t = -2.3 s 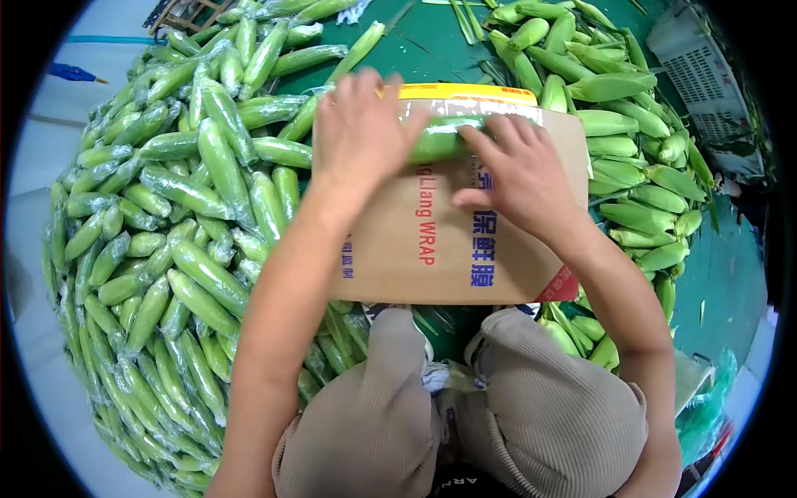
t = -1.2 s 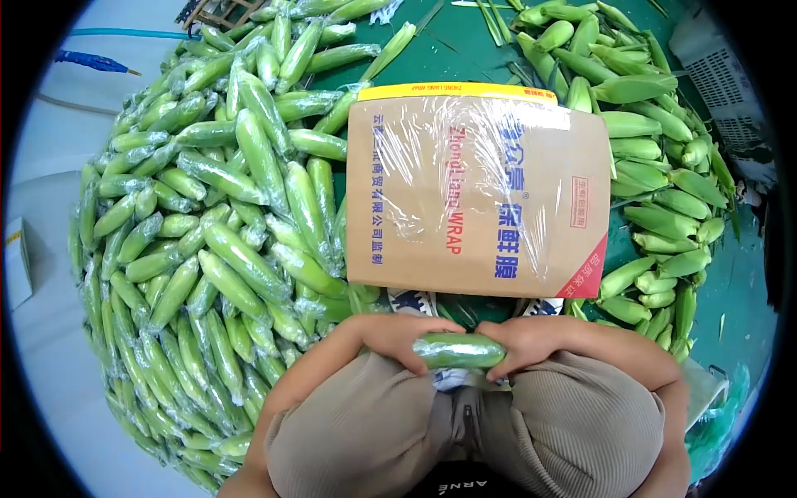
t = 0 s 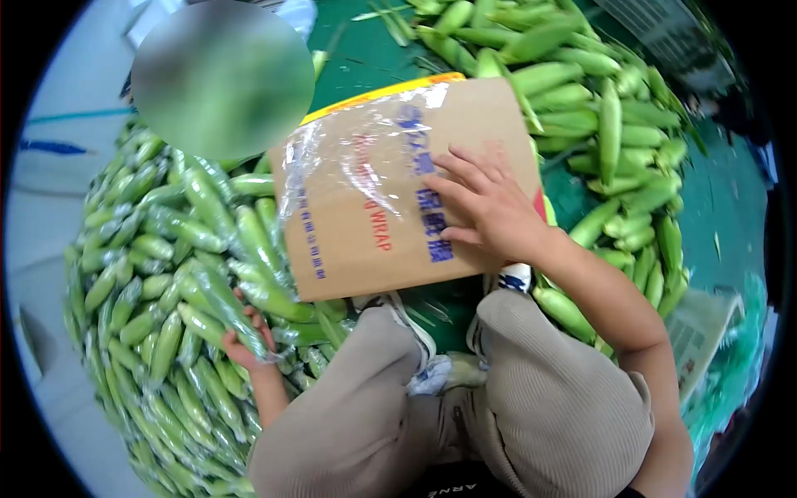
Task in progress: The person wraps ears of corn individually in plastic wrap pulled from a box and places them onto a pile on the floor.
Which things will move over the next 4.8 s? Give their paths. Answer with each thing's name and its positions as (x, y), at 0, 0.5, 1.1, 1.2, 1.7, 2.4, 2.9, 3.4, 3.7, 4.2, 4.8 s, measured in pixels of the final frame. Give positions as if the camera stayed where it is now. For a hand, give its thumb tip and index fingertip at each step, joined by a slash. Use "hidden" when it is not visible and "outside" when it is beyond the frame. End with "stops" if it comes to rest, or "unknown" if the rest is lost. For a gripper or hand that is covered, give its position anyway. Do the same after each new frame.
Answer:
green ear of corn: (230, 311) (206, 351) (169, 244) (214, 333) stops
green ear of corn: hidden hidden hidden (667, 195) (649, 197) (402, 145) (404, 156) (361, 144) (369, 156) (336, 193) (412, 197)
clear plastic wrap: (380, 168) (419, 167) (448, 151) (458, 155) (435, 156) (435, 156) (423, 168) (388, 164) (374, 151) (381, 132) (372, 153)
left hand: (231, 332)/(228, 293) (205, 367)/(203, 334) (180, 265)/(151, 256) (191, 257)/(159, 251) (365, 226)/(356, 185) (378, 207)/(368, 161) (392, 213)/(381, 176) (368, 220)/(345, 176) (318, 210)/(315, 207) (351, 143)/(338, 115) (396, 221)/(402, 191)
right hand: (453, 230)/(431, 180) (518, 217)/(513, 209) (530, 223)/(525, 213) (531, 226)/(529, 213) (627, 240)/(623, 213) (465, 174)/(451, 122) (528, 185)/(516, 173) (428, 160)/(414, 117) (448, 174)/(443, 137) (410, 218)/(388, 156) (378, 171)/(357, 143)

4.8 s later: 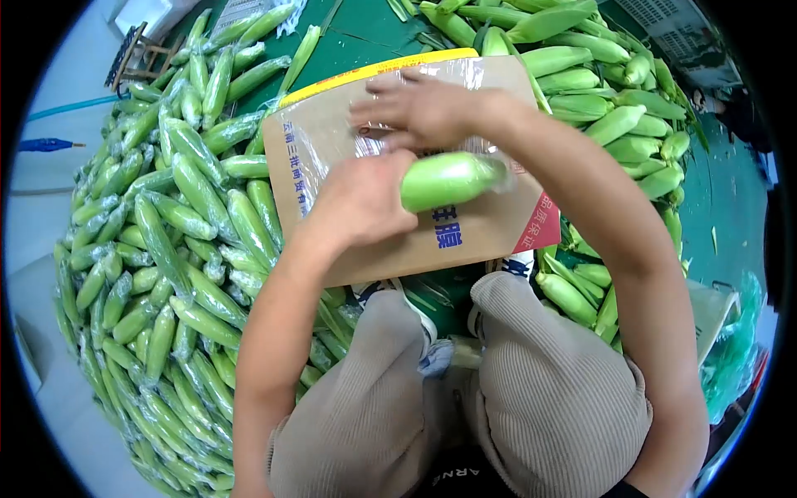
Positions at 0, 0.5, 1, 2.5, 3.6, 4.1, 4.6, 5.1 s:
green ear of corn: (436, 183) (419, 330) (186, 318) hidden hidden hidden hidden hidden
green ear of corn: hidden hidden hidden (406, 126) (403, 173) (364, 132) (423, 160) (447, 330)
clear plastic wrap: (374, 131) (400, 144) (400, 144) (400, 144) (379, 138) (406, 85) (365, 123) (394, 132)
left hand: (404, 205)/(409, 172) (400, 365)/(436, 312) (275, 286)/(274, 229) (379, 167)/(379, 121) (291, 203)/(288, 198) (341, 76)/(322, 44) (386, 171)/(395, 144) (411, 359)/(436, 325)
right hand: (384, 151)/(359, 121) (466, 352)/(440, 297) (335, 318)/(311, 235) (479, 157)/(463, 101) (472, 187)/(450, 144) (416, 169)/(391, 104) (389, 114)/(387, 102) (402, 207)/(369, 167)

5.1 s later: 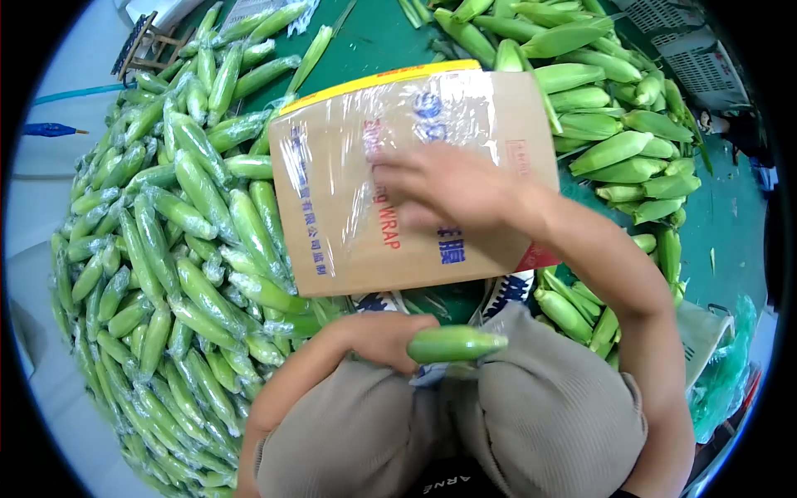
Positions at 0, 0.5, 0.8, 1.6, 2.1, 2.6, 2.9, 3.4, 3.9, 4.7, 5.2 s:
green ear of corn: (446, 345) (384, 357) (261, 290) hidden hidden hidden hidden hidden hidden hidden hidden
green ear of corn: hidden hidden hidden (608, 270) (572, 233) (444, 137) (384, 131) (413, 160) (383, 145) (378, 120) (452, 226)
clear plastic wrap: (405, 137) (405, 137) (405, 137) (405, 137) (405, 137) (405, 137) (405, 137) (422, 169) (382, 140) (447, 91) (393, 145)
left hand: (408, 372)/(434, 339) (362, 381)/(384, 338) (254, 308)/(258, 254) (153, 274)/(133, 264) (149, 289)/(124, 305) (349, 193)/(308, 161) (376, 176)/(376, 117) (373, 187)/(388, 139) (333, 226)/(323, 202) (361, 114)/(356, 79) (415, 249)/(424, 213)
right hand: (409, 223)/(377, 179) (436, 380)/(378, 313) (342, 334)/(306, 261) (600, 258)/(606, 240) (543, 249)/(554, 232) (478, 177)/(480, 100) (413, 152)/(401, 102) (517, 200)/(512, 189) (432, 175)/(433, 129) (415, 156)/(413, 99) (392, 181)/(366, 139)

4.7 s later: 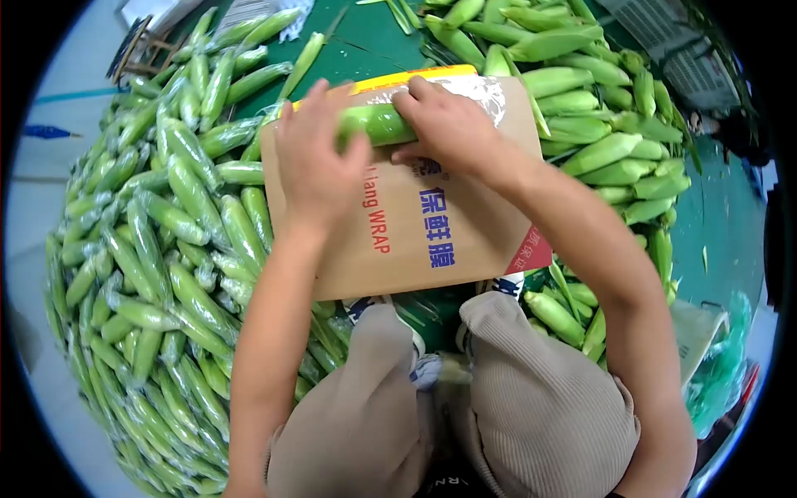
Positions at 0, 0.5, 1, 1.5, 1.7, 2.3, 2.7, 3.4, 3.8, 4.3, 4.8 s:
green ear of corn: (367, 126) (441, 229) (402, 345) (148, 307) hidden hidden hidden hidden hidden hidden hidden
pale green ear of corn: (601, 153) (601, 153) (601, 153) (601, 153) (602, 153) (603, 153) (569, 90) (403, 165) (367, 159) (391, 240) (352, 122)
clear plastic wrap: (436, 97) (383, 151) (393, 149) (393, 149) (393, 149) (393, 149) (393, 149) (411, 143) (376, 135) (390, 149) (412, 99)
left hand: (350, 120)/(346, 85) (404, 253)/(413, 217) (378, 362)/(395, 308) (163, 297)/(154, 288) (142, 327)/(127, 332) (368, 249)/(371, 224) (362, 214)/(349, 185) (371, 197)/(376, 143) (350, 220)/(323, 175) (361, 251)/(350, 224) (366, 159)/(374, 113)
right hand: (404, 161)/(401, 105) (381, 186)/(356, 144) (451, 371)/(433, 331) (371, 308)/(337, 245) (529, 208)/(539, 177) (580, 149)/(586, 170) (548, 144)/(567, 112) (523, 178)/(512, 165) (418, 179)/(411, 130) (434, 263)/(424, 211) (393, 155)/(392, 107)

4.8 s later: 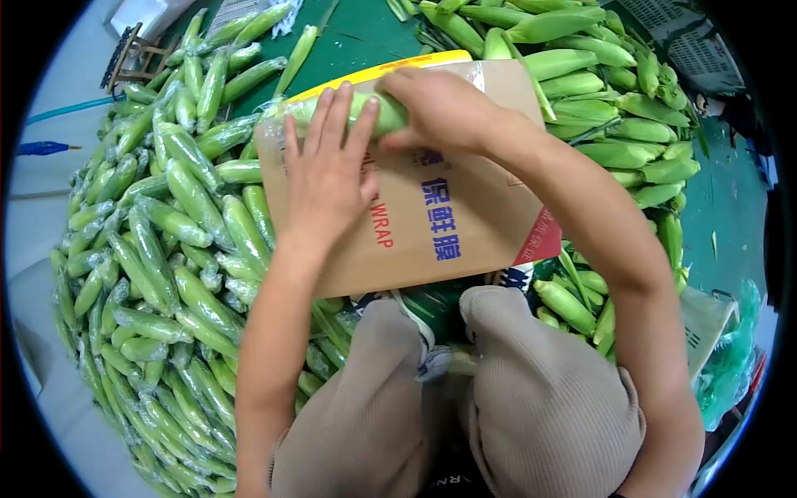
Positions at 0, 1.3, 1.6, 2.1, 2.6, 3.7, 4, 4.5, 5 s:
pale green ear of corn: (345, 115) (199, 306) (76, 307) hidden hidden hidden hidden hidden hidden
green ear of corn: hidden hidden hidden (630, 178) (632, 92) (359, 169) (366, 152) (358, 166) (405, 190)
clear plastic wrap: (411, 87) (396, 138) (396, 138) (396, 138) (396, 138) (362, 128) (369, 123) (382, 109) (380, 122)
left hand: (363, 152)/(367, 104) (282, 299)/(262, 250) (94, 282)/(88, 287) (370, 232)/(361, 189) (372, 235)/(361, 193) (354, 214)/(314, 165) (305, 213)/(298, 198) (335, 144)/(301, 121) (367, 207)/(375, 161)
right hand: (391, 146)/(387, 97) (326, 333)/(293, 267) (444, 232)/(434, 180) (597, 168)/(597, 178) (586, 130)/(609, 117) (406, 187)/(404, 143) (419, 182)/(398, 129) (380, 185)/(368, 109) (381, 170)/(389, 145)

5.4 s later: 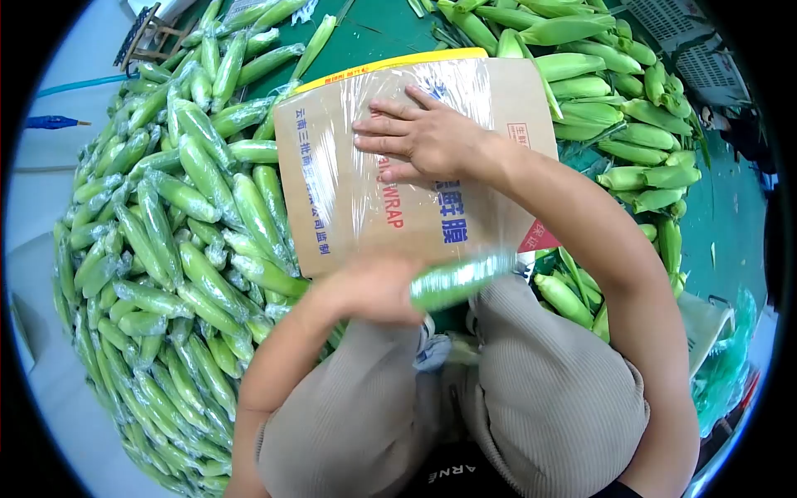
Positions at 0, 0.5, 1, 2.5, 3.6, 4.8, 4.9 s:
green ear of corn: (448, 285) (403, 293) hidden hidden hidden hidden hidden
green ear of corn: hidden hidden hidden (394, 127) (395, 185) (451, 306) (445, 332)
clear plastic wrap: (405, 156) (406, 147) (406, 147) (406, 147) (390, 136) (408, 160) (401, 139)
left hand: (410, 314)/(423, 281) (375, 301)/(371, 254) (113, 278)/(107, 271) (370, 173)/(353, 124) (309, 218)/(307, 206) (412, 323)/(421, 297) (408, 358)/(430, 328)
right hand: (387, 177)/(360, 139) (446, 337)/(437, 304) (453, 241)/(445, 187) (514, 204)/(494, 155) (456, 211)/(430, 158) (380, 177)/(352, 146) (390, 210)/(362, 170)

